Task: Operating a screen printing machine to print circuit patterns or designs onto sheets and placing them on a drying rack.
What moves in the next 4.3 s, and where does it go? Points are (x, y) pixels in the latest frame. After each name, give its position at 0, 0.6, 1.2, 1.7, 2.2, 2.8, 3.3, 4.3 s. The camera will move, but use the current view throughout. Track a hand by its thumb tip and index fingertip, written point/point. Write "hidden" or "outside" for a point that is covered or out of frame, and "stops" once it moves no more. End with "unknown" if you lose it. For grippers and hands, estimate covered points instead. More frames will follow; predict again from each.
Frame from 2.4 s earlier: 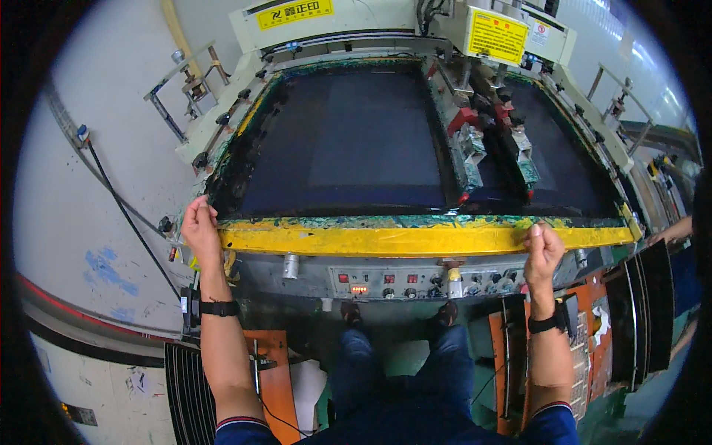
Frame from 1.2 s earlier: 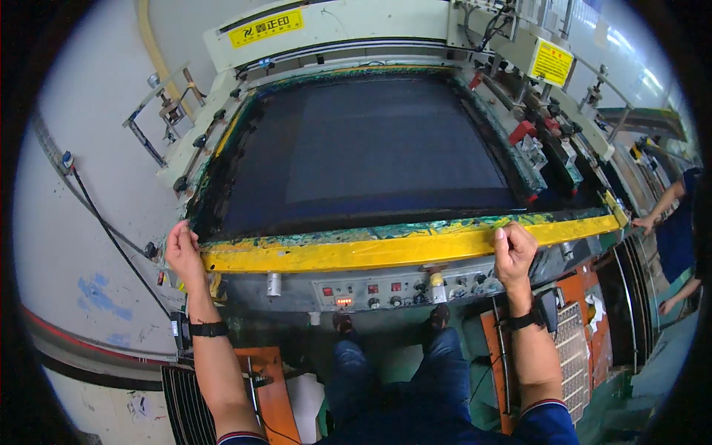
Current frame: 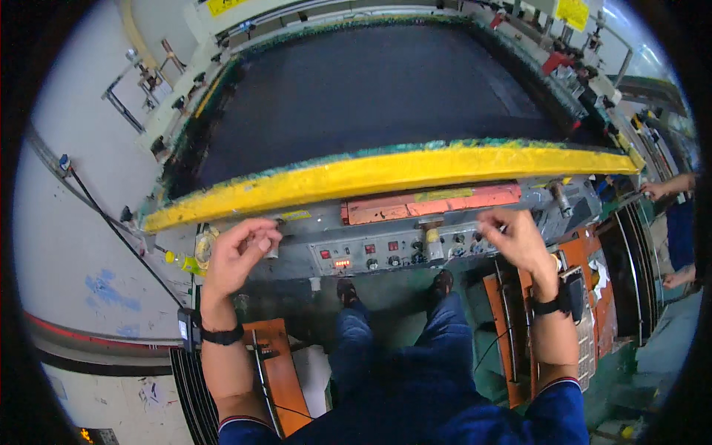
circuit sheet with one glossy black side and one patterned copper side: hidden (380, 118) (380, 118) (380, 118) (373, 116) (372, 114) (406, 185) (478, 230)
left hand: (263, 242)/(267, 227) (239, 156)/(243, 155) (264, 131)/(266, 132) (272, 133)/(272, 135) (265, 118)/(270, 115) (217, 140)/(229, 134) (207, 227)/(228, 211) (277, 203)/(316, 192)
right hand: (485, 228)/(485, 223) (518, 136)/(518, 141) (495, 126)/(499, 128) (494, 131)/(495, 132) (492, 129)/(497, 133) (518, 118)/(508, 123) (568, 226)/(565, 220) (598, 277)/(593, 277)

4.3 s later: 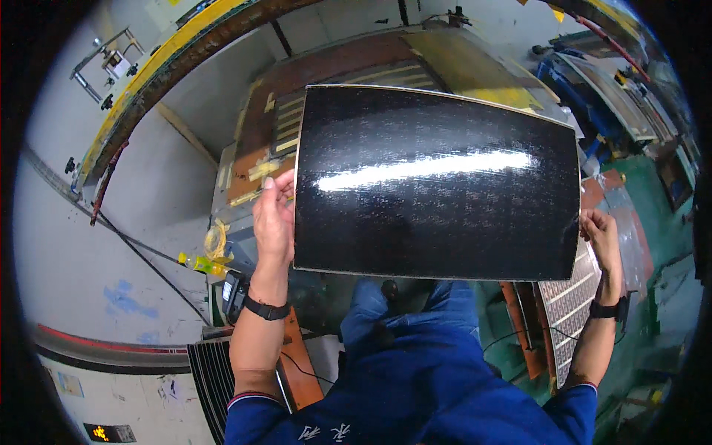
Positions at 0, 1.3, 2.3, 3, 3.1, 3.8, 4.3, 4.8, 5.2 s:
circuit sheet with one glossy black side and one patterned copper side: (439, 181) (657, 247) (653, 218) (631, 185) (627, 185) (613, 187) (579, 182) (584, 164) (551, 148)
left hand: (267, 180)/(298, 171) (536, 249)/(541, 245) (547, 305)/(549, 306) (615, 142)/(616, 138) (613, 142)/(613, 138) (583, 121)/(582, 121) (555, 108)/(555, 107) (476, 104)/(480, 97) (364, 104)/(391, 98)

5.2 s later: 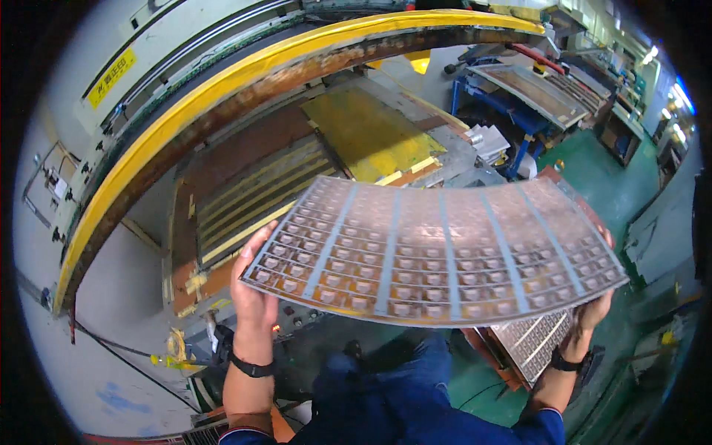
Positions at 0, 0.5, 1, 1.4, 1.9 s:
circuit sheet with one glossy black side and one patterned copper side: (428, 247) (296, 238) (245, 198) (266, 201) (269, 198)
left hand: (243, 249)/(268, 229) (193, 296)/(188, 270) (189, 252)/(184, 243) (207, 249)/(199, 237) (209, 249)/(199, 232)
right hand: (612, 277)/(605, 239) (457, 187)/(448, 189) (367, 135)/(367, 132) (373, 130)/(372, 129) (376, 131)/(374, 132)

